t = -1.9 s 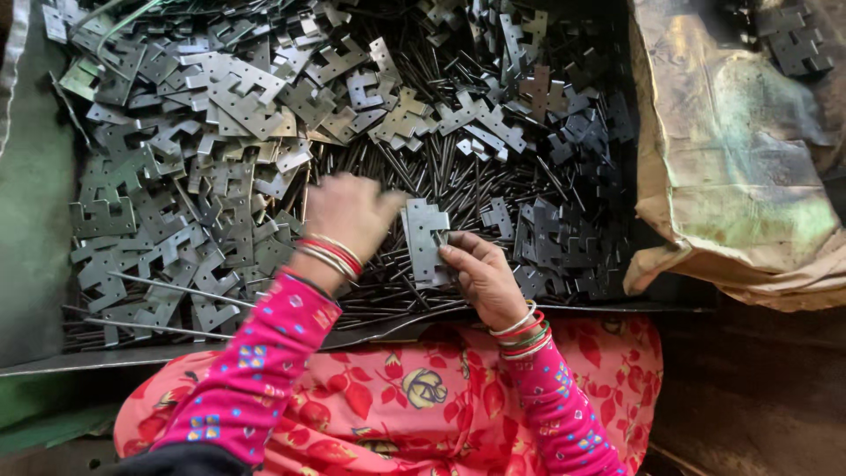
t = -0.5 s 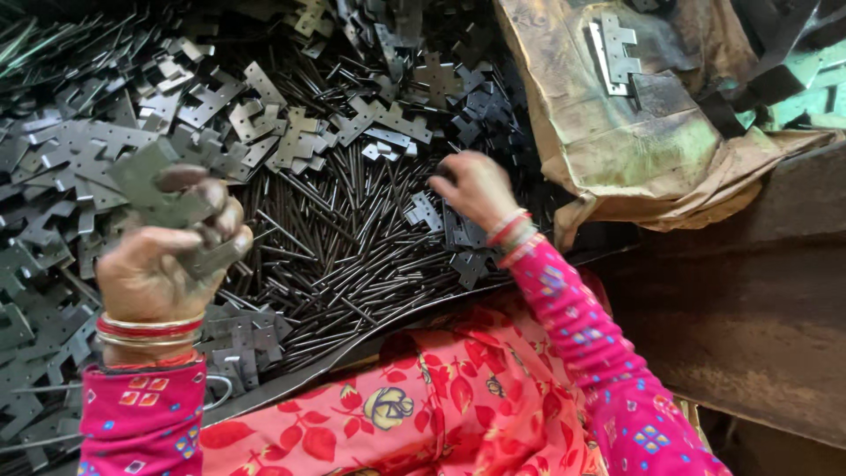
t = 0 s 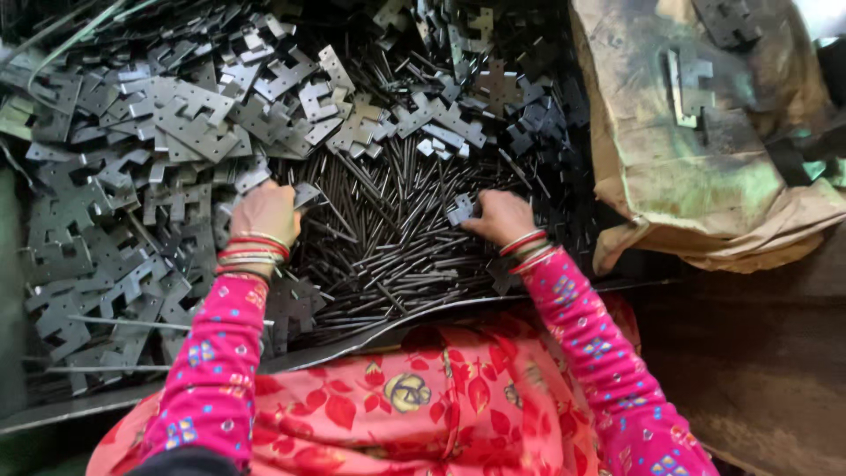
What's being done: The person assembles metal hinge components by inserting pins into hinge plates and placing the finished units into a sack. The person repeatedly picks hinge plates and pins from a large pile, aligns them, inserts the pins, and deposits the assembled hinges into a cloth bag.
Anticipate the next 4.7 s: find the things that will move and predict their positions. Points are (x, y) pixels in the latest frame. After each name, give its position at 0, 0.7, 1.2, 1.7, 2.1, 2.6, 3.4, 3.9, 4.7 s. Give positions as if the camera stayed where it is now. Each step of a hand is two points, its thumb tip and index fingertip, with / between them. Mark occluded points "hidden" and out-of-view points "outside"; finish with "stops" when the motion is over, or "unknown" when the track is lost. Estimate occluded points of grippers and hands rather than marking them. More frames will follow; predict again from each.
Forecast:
wide notched steel hinge plate: (271, 189) (359, 247) (363, 252) (343, 212) (378, 228) (362, 216) (400, 244) (412, 246) (537, 187)
small notched steel hinge plate: (461, 209) (482, 202) (445, 234) (445, 232) (442, 232) (462, 223) (406, 240) (416, 246) (542, 188)
left hand: (304, 211)/(288, 205) (342, 246)/(346, 240) (350, 255)/(352, 253) (345, 236)/(335, 222) (365, 229)/(366, 227) (376, 211)/(389, 212) (386, 214)/(399, 222) (254, 183)/(248, 177) (274, 200)/(259, 186)
right hand: (464, 225)/(483, 214) (490, 198)/(489, 193) (450, 237)/(456, 227) (449, 235)/(456, 226) (447, 237)/(452, 227) (469, 216)/(468, 210) (410, 258)/(403, 245) (417, 257)/(414, 246) (562, 219)/(567, 203)

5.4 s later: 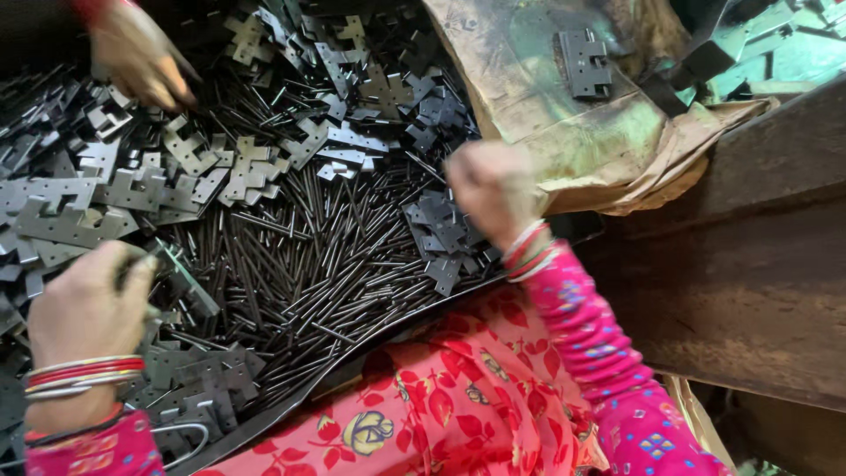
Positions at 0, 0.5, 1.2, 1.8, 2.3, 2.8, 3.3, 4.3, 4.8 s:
wide notched steel hinge plate: (182, 275) (223, 279) (226, 231) (249, 232) (242, 243) (295, 277) (322, 266) (533, 49) hidden
small notched steel hinge plate: (434, 222) (417, 218) (379, 236) (373, 258) (384, 246) (307, 271) (328, 264) (537, 49) hidden
wide notched steel hinge plate: hidden (217, 311) (185, 332) (185, 332) (185, 332) (185, 332) (225, 315) (234, 252) (265, 279)
left hand: (157, 260)/(146, 260) (219, 281)/(204, 256) (208, 239)/(223, 210) (265, 253)/(268, 238) (263, 235)/(279, 237) (275, 250)/(309, 238) (263, 309)/(244, 282) (263, 256)/(265, 259) (255, 293)/(262, 283)
right hand: (461, 166)/(471, 170) (430, 228)/(439, 213) (393, 234)/(394, 229) (374, 264)/(381, 255) (385, 242)/(381, 234) (324, 262)/(325, 240) (345, 271)/(339, 265) (429, 189)/(439, 187) (427, 232)/(435, 223)

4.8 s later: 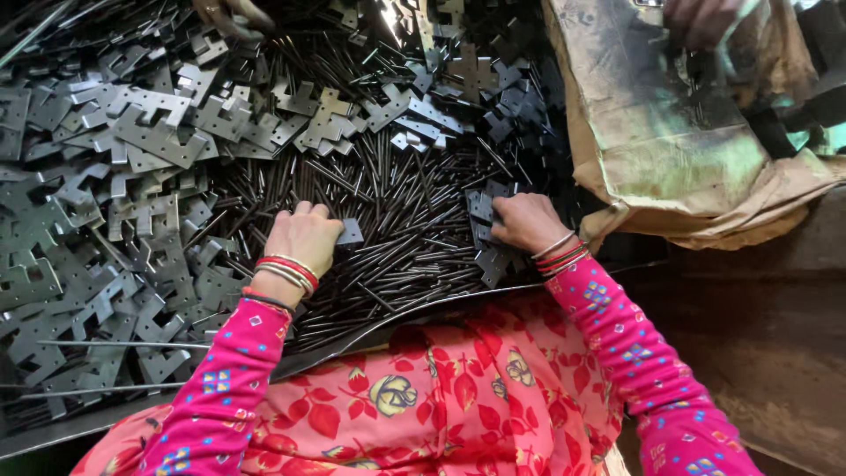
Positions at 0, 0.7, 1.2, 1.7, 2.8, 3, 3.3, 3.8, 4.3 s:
wide notched steel hinge plate: (345, 231) (330, 224) (350, 240) (392, 246) (659, 63) stops
small notched steel hinge plate: (482, 212) (475, 223) (368, 238) (401, 242) (663, 63) stops
wide notched steel hinge plate: hidden hidden hidden hidden (293, 155) (358, 206) (285, 177) (384, 232) (347, 165)
small notched steel hinge plate: hidden hidden hidden hidden (511, 207) (485, 210) (478, 214) (468, 213) (458, 223)
thin steel hinge pin: hidden (350, 226) (362, 207) hidden hidden hidden hidden hidden hidden
left hand: (324, 242)/(332, 234) (344, 198)/(363, 196) (351, 212)/(376, 214) (190, 189)/(177, 190) (289, 199)/(301, 139) (354, 244)/(378, 179) (322, 207)/(319, 190) (377, 243)/(373, 228) (365, 174)/(361, 173)
right hand: (495, 225)/(505, 218) (502, 200)/(483, 199) (400, 238)/(402, 213) (407, 252)/(406, 236) (621, 121)/(638, 112) (485, 200)/(503, 195) (483, 207)/(494, 203) (497, 209)/(484, 209) (464, 231)/(468, 207)

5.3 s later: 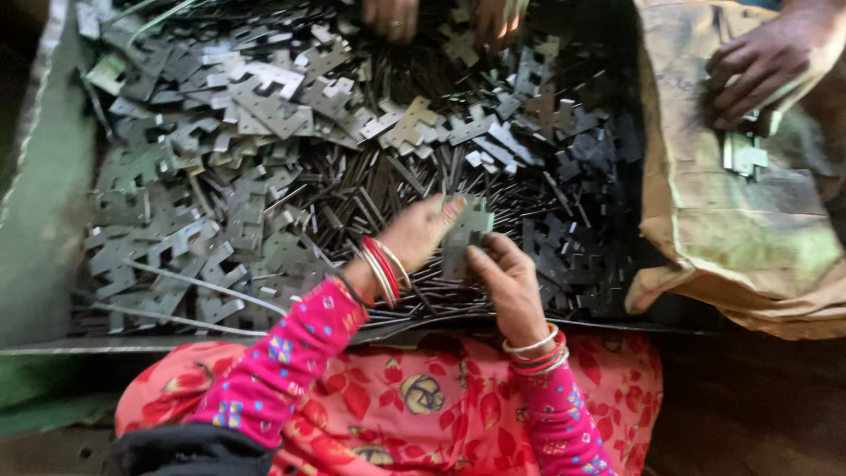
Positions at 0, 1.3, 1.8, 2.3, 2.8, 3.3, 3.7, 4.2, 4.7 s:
wide notched steel hinge plate: (465, 238) (805, 136) (805, 136) (805, 136) (805, 136) (805, 136) (805, 136) (805, 136) hidden
small notched steel hinge plate: (473, 235) (809, 137) (809, 137) (809, 137) (809, 137) (809, 137) (809, 137) (809, 137) hidden
wide notched steel hinge plate: hidden (296, 146) (380, 186) (373, 179) (366, 171) (432, 231) (462, 241) (512, 233) (775, 129)
small notched steel hinge plate: hidden (568, 249) (533, 241) (527, 232) (546, 216) (457, 252) (470, 243) (520, 234) (781, 130)
left hand: (452, 205)/(452, 211) (359, 106)/(392, 118) (413, 169)/(417, 193) (406, 249)/(402, 250) (390, 152)/(395, 160) (427, 195)/(452, 208) (461, 206)/(478, 214) (437, 245)/(454, 227) (453, 254)/(466, 234)
right hand: (472, 252)/(466, 241) (738, 161)/(774, 154) (523, 241)/(548, 240) (555, 231)/(558, 231) (577, 232)/(574, 229) (444, 276)/(447, 262) (487, 258)/(478, 244) (530, 251)/(523, 231) (778, 139)/(793, 128)

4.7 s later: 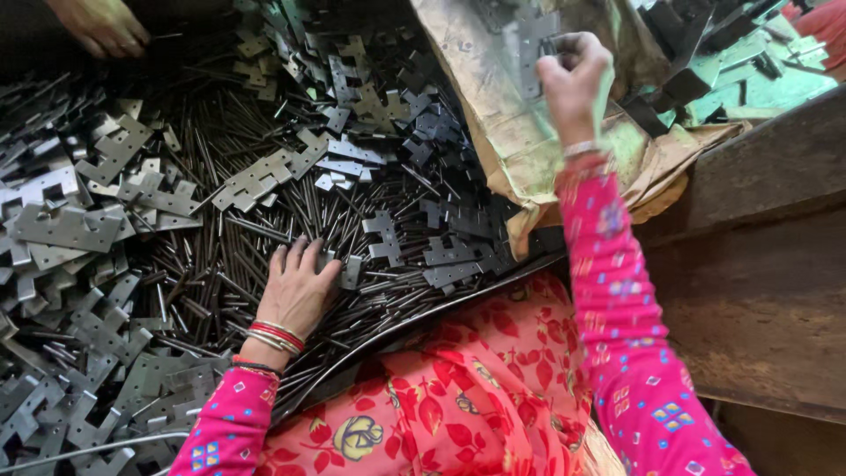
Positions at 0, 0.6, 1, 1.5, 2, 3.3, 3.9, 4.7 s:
wide notched steel hinge plate: (535, 53) (525, 69) hidden hidden hidden hidden hidden hidden
small notched steel hinge plate: (539, 53) (529, 69) hidden hidden hidden hidden hidden hidden
wide notched steel hinge plate: (342, 270) (173, 256) (311, 279) (160, 253) (301, 280) (521, 54) (514, 74) (514, 74)
small notched steel hinge plate: (383, 238) (374, 233) (375, 233) (362, 231) (311, 275) (525, 54) (517, 74) (517, 74)
wide notched steel hinge plate: hidden hidden hidden hidden hidden (144, 282) (259, 302) (206, 279)
small notched steel hinge plate: hidden hidden hidden hidden hidden (447, 248) (434, 258) (390, 242)
thin steel hinge pin: hidden hidden hidden (208, 239) (296, 235) hidden hidden hidden
left hand: (332, 284)/(334, 260) (162, 238)/(202, 242) (294, 298)/(290, 286) (171, 224)/(196, 225) (267, 245)/(307, 238) (122, 277)/(118, 268) (267, 305)/(259, 300) (225, 287)/(232, 268)
right hand: (540, 61)/(547, 48) (368, 245)/(390, 232) (373, 246)/(397, 229) (379, 213)/(379, 207) (304, 269)/(309, 237) (514, 74)/(527, 62) (432, 254)/(435, 236) (399, 241)/(401, 231)

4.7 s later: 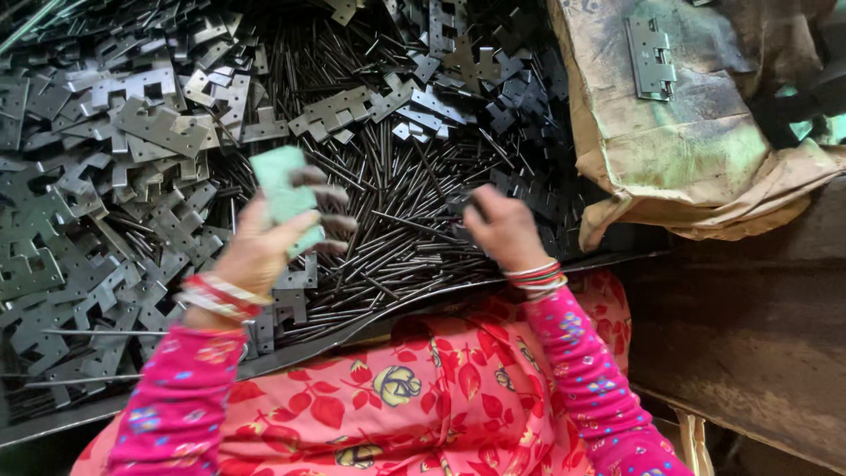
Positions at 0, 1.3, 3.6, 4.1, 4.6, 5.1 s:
wide notched steel hinge plate: (287, 198) (302, 204) (581, 64) (669, 49) stops
small notched steel hinge plate: (459, 208) (449, 208) (587, 65) (673, 49) stops
wide notched steel hinge plate: hidden hidden hidden (337, 240) (200, 155) (320, 214)
small notched steel hinge plate: hidden hidden (518, 184) (518, 184) (501, 184) (463, 189)
left hand: (302, 210)/(312, 194) (319, 222)/(307, 217) (306, 252)/(309, 244) (344, 263)/(337, 235) (252, 206)/(271, 168) (320, 185)/(327, 179)
right hand: (470, 208)/(473, 199) (461, 207)/(463, 202) (597, 85)/(596, 75) (637, 85)/(657, 79) (485, 187)/(504, 169) (491, 186)/(492, 180)

